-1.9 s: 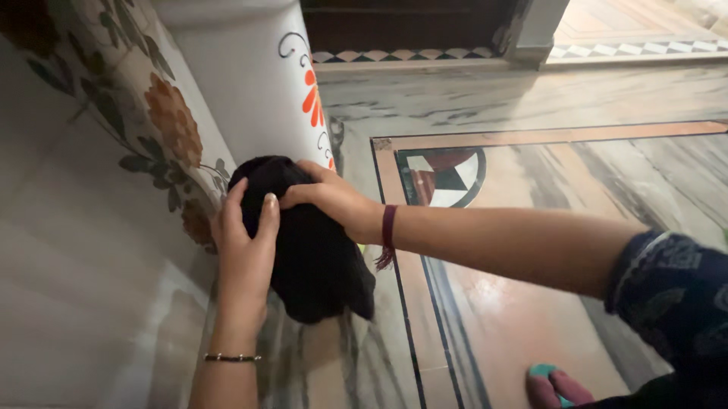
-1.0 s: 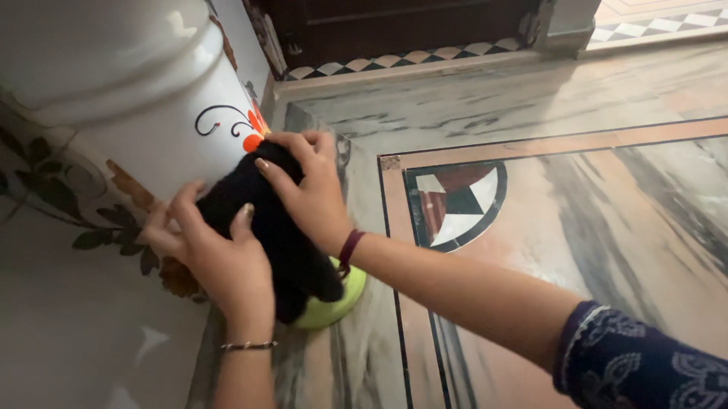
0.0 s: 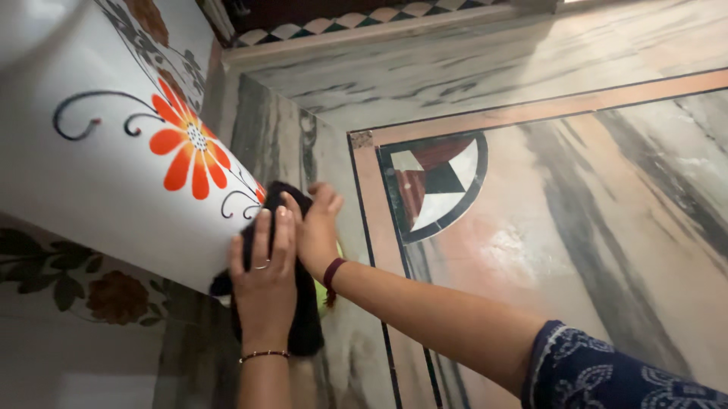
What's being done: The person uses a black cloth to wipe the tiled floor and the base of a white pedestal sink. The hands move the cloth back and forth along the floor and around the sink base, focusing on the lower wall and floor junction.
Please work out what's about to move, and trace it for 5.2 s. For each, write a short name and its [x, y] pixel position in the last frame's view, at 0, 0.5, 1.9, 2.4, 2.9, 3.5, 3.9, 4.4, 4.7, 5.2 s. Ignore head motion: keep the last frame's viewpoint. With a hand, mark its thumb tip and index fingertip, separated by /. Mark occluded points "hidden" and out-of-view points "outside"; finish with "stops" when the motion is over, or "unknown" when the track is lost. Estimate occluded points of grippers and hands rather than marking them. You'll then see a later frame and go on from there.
black cloth: [282, 264] [246, 198] [325, 260] [336, 278] [334, 370] [297, 323] [284, 327] [285, 332] [322, 333] [306, 291]
left hand: [282, 248]/[286, 210] [248, 196]/[229, 164] [327, 222]/[317, 193] [338, 283]/[337, 259] [330, 366]/[327, 358] [314, 309]/[274, 312] [273, 319]/[248, 319] [264, 328]/[241, 331] [330, 336]/[308, 331] [311, 317]/[294, 305]
right hand: [286, 197]/[312, 185] [242, 196]/[239, 143] [304, 225]/[301, 201] [339, 262]/[346, 250] [337, 353]/[329, 337] [309, 303]/[273, 325] [273, 317]/[239, 328] [271, 323]/[241, 331] [319, 322]/[299, 330] [319, 293]/[298, 287]

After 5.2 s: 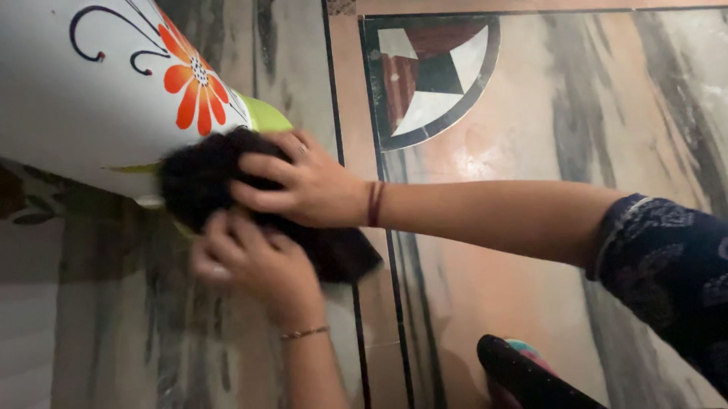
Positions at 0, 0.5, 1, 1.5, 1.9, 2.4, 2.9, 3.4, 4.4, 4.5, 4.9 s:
black cloth: [256, 199] [257, 223] [261, 189] [265, 196] [280, 132] [257, 135] [313, 149] [338, 304] outside outside hidden
left hand: [264, 230]/[239, 216] [253, 238]/[227, 225] [261, 204]/[263, 191] [264, 215]/[270, 175] [282, 91]/[257, 52] [245, 137]/[209, 107] [304, 142]/[292, 114] [319, 309]/[311, 291] unknown
right hand: [274, 202]/[244, 193] [255, 214]/[229, 219] [291, 189]/[275, 157] [266, 190]/[277, 152] [258, 97]/[246, 71] [216, 124]/[203, 119] [298, 124]/[294, 108] [315, 289]/[318, 264] outside outside unknown

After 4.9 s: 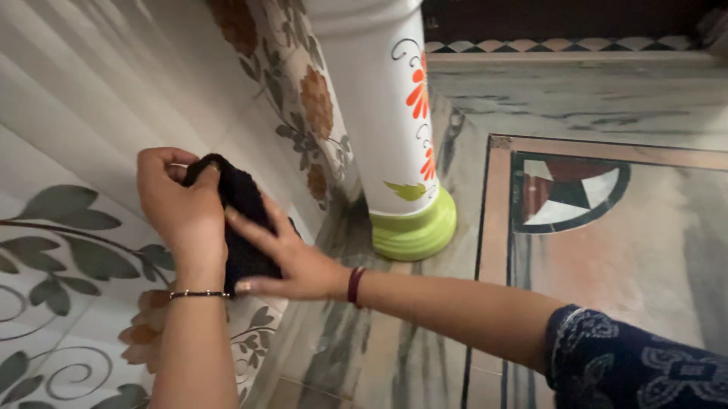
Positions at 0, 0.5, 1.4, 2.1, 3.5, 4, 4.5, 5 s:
black cloth: [245, 225] [224, 237] [247, 256] [179, 226] [212, 222] [104, 188] outside outside
left hand: [213, 164]/[191, 160] [186, 218]/[188, 199] [246, 220]/[245, 210] [179, 209]/[165, 180] [229, 181]/[209, 139] [101, 159]/[26, 113] [20, 50]/outside [82, 97]/outside
right hand: [246, 285]/[237, 215] [202, 293]/[187, 233] [227, 262]/[231, 223] [158, 224]/[153, 174] [200, 195]/[211, 152] [84, 181]/[57, 120] outside outside

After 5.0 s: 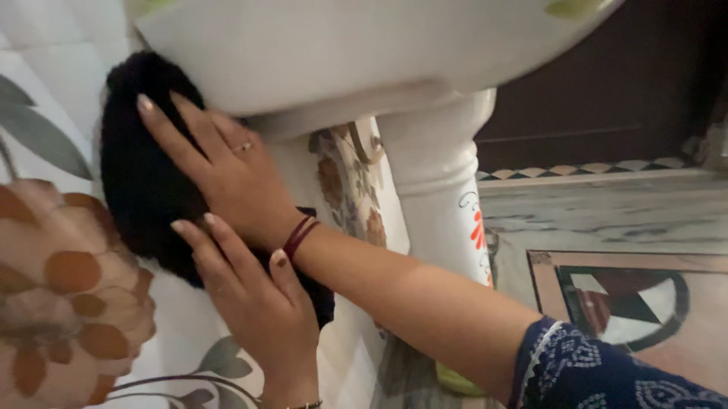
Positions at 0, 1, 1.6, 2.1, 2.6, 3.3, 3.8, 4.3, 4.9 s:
black cloth: [193, 193] [280, 206] [301, 251] [318, 256] [357, 318] [370, 267] [378, 288] [374, 363] outside
left hand: [277, 248]/[211, 218] [325, 236]/[280, 204] [315, 252]/[293, 222] [339, 252]/[327, 235] [377, 299]/[370, 283] [382, 276]/[373, 262] [395, 274]/[386, 261] [389, 331]/[380, 325] outside
right hand: [176, 176]/[157, 109] [250, 205]/[252, 138] [281, 223]/[283, 172] [322, 221]/[329, 194] [355, 304]/[353, 307] [363, 262]/[374, 241] [376, 273]/[378, 262] [362, 364]/[360, 363] outside

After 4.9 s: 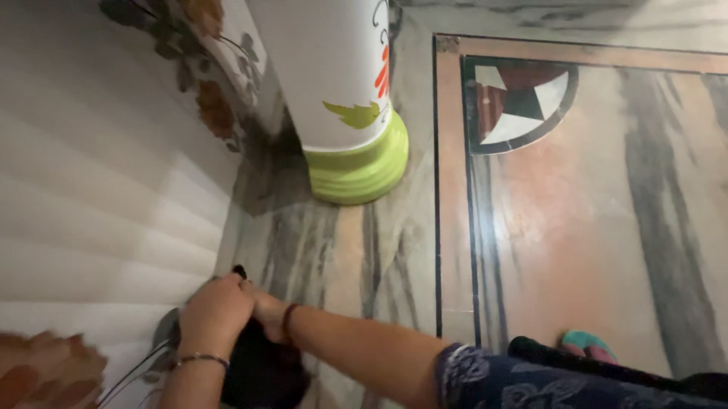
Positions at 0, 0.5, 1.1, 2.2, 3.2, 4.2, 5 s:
black cloth: [259, 358] [310, 296] [324, 278] [237, 255] [53, 226] outside outside
left hand: [243, 280]/[237, 286] [226, 275]/[230, 258] [309, 234]/[282, 232] [102, 201]/[121, 181] outside unknown
right hand: [235, 285]/[228, 302] [289, 250]/[288, 267] [303, 202]/[289, 216] [255, 223]/[248, 203] outside outside outside

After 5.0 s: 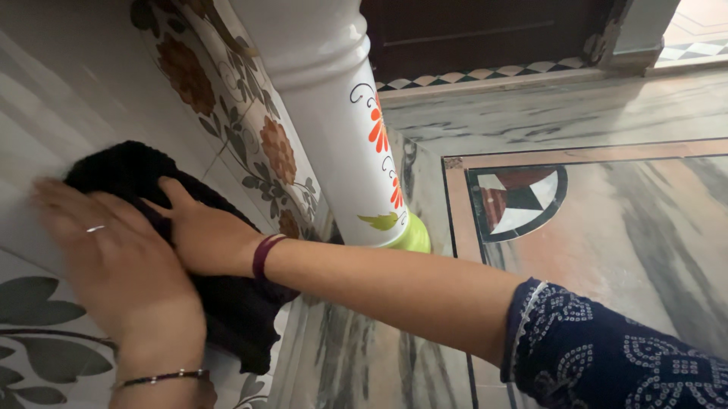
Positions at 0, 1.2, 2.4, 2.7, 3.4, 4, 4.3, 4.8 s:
black cloth: [191, 250] [151, 249] outside [54, 136] [143, 183] [154, 67] [232, 66] [308, 103]
left hand: [123, 239]/[79, 188] [99, 262]/[56, 208] [30, 158]/outside [43, 145]/outside [122, 162]/[60, 104] [235, 93]/[119, 78] [301, 90]/[200, 52] [262, 110]/[188, 69]
right hand: [162, 246]/[142, 201] [144, 262]/[90, 214] outside outside [105, 131]/[80, 64] [121, 79]/[70, 47] [210, 53]/[151, 27] [279, 80]/[221, 43]

